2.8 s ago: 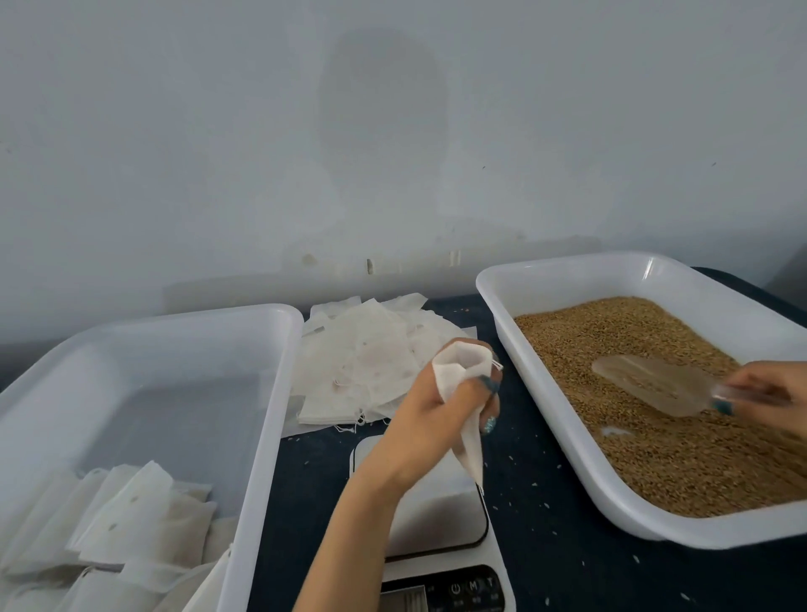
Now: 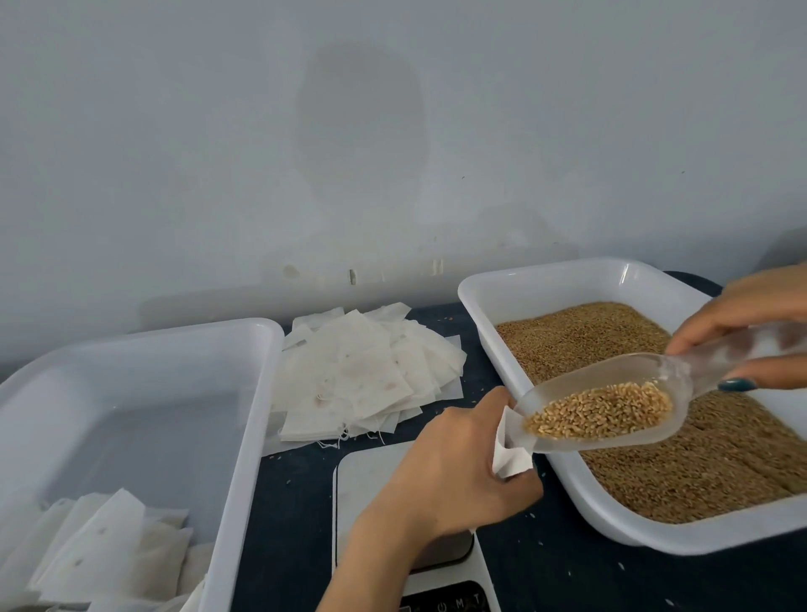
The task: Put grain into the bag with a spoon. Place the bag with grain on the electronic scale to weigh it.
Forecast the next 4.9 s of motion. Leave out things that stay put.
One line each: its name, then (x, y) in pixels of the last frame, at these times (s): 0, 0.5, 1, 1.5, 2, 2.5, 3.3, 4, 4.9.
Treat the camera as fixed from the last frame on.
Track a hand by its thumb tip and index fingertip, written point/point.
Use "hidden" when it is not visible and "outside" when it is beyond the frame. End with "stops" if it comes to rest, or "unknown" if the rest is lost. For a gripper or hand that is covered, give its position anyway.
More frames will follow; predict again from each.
clear plastic scoop: hidden hidden (656, 406) (640, 384) (645, 409) stops
small white drawstring bag: (511, 452) (524, 455) (516, 449) (480, 428) (482, 401) (425, 429) (398, 470) (399, 471) (208, 472)
left hand: (532, 470)/(511, 444) (545, 481)/(528, 438) (547, 465)/(550, 434) (481, 363)/(502, 394) (475, 354)/(465, 373) (412, 413)/(407, 397) (376, 437)/(374, 415) (382, 434)/(377, 409) (174, 446)/(145, 477)

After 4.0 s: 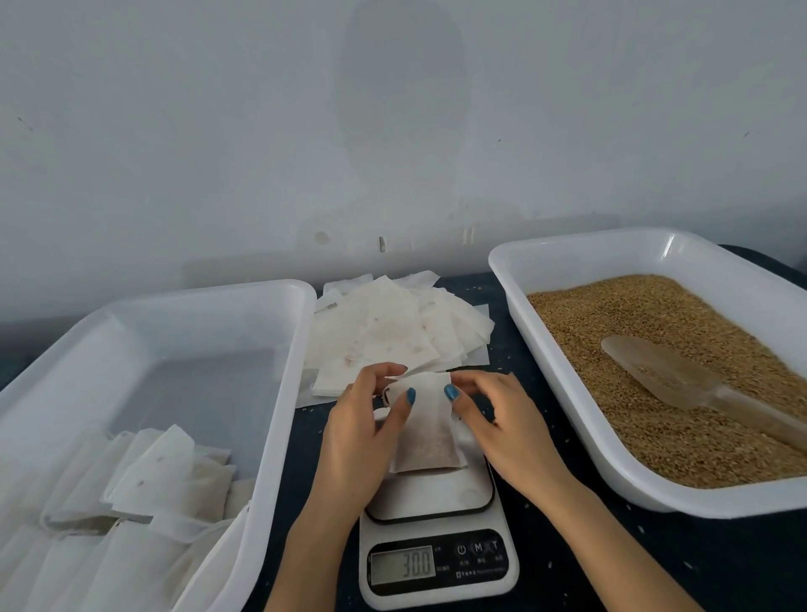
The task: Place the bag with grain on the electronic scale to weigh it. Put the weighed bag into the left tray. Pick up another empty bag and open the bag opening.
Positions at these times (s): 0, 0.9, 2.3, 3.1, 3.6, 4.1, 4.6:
small white drawstring bag: (425, 425) (251, 409) (192, 476) stops
small white drawstring bag: hidden hidden hidden (404, 350) (419, 342) (434, 388) (440, 394)
left hand: (410, 390)/(405, 367) (221, 385)/(197, 409) (411, 354)/(406, 335) (396, 351)/(391, 359) (425, 347)/(414, 354) (418, 370)/(409, 359) (470, 423)/(445, 338)
right hand: (451, 391)/(441, 376) (273, 356)/(263, 347) (467, 373)/(447, 363) (471, 379)/(460, 371) (426, 352)/(432, 340) (449, 373)/(429, 362) (440, 366)/(444, 370)

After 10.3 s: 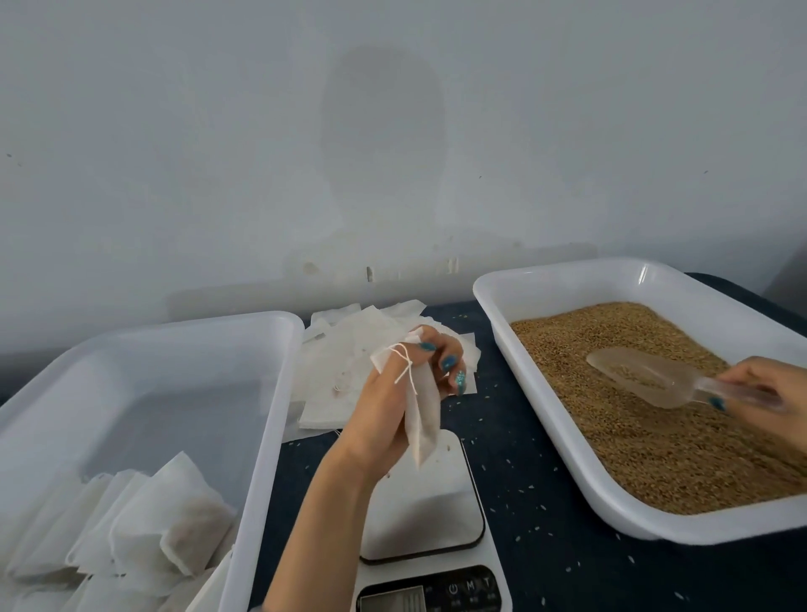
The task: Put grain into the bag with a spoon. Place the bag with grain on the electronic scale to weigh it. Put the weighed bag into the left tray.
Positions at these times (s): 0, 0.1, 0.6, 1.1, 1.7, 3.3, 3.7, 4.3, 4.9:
small white drawstring bag: hidden hidden (440, 407) (423, 439) (417, 459) (321, 424) hidden hidden (193, 528)

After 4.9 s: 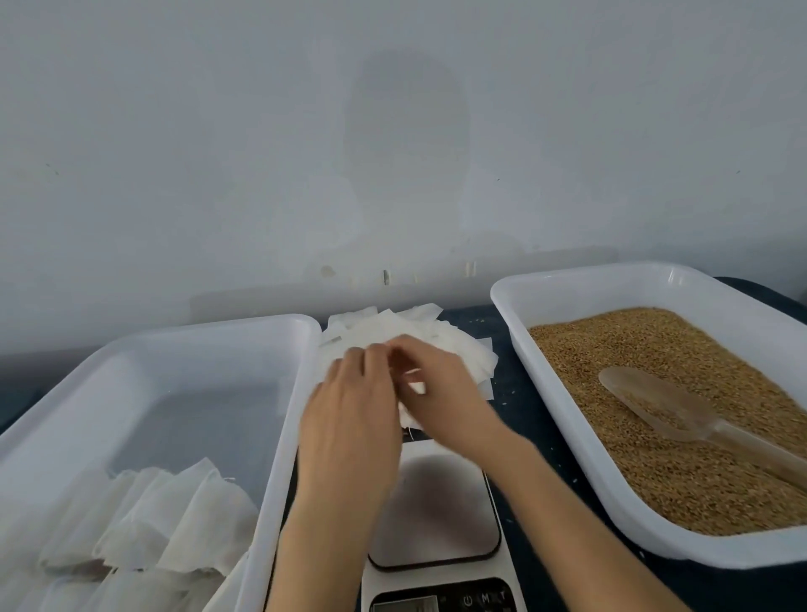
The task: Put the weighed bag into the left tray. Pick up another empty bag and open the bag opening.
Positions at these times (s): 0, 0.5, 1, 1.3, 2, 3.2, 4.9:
small white drawstring bag: hidden hidden (405, 384) (442, 368) (451, 390) (445, 391) hidden
left hand: (379, 382)/(386, 347) (400, 392)/(400, 388) (373, 381)/(374, 379) (441, 384)/(423, 380) (429, 392)/(430, 379) (442, 378)/(436, 363) unknown
right hand: (398, 379)/(374, 361) (471, 408)/(459, 400) (472, 397)/(463, 386) (439, 385)/(444, 375) (455, 395)/(464, 386) (449, 402)/(447, 396) unknown

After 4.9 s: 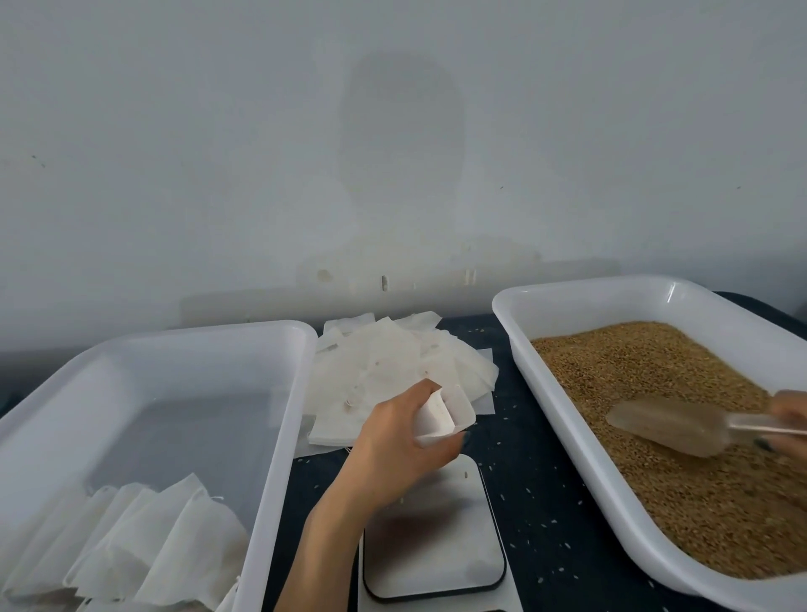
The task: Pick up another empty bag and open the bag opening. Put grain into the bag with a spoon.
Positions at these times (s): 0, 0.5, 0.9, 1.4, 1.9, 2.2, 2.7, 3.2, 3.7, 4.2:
clear plastic scoop: hidden (622, 372) hidden hidden hidden hidden hidden hidden hidden (685, 432)

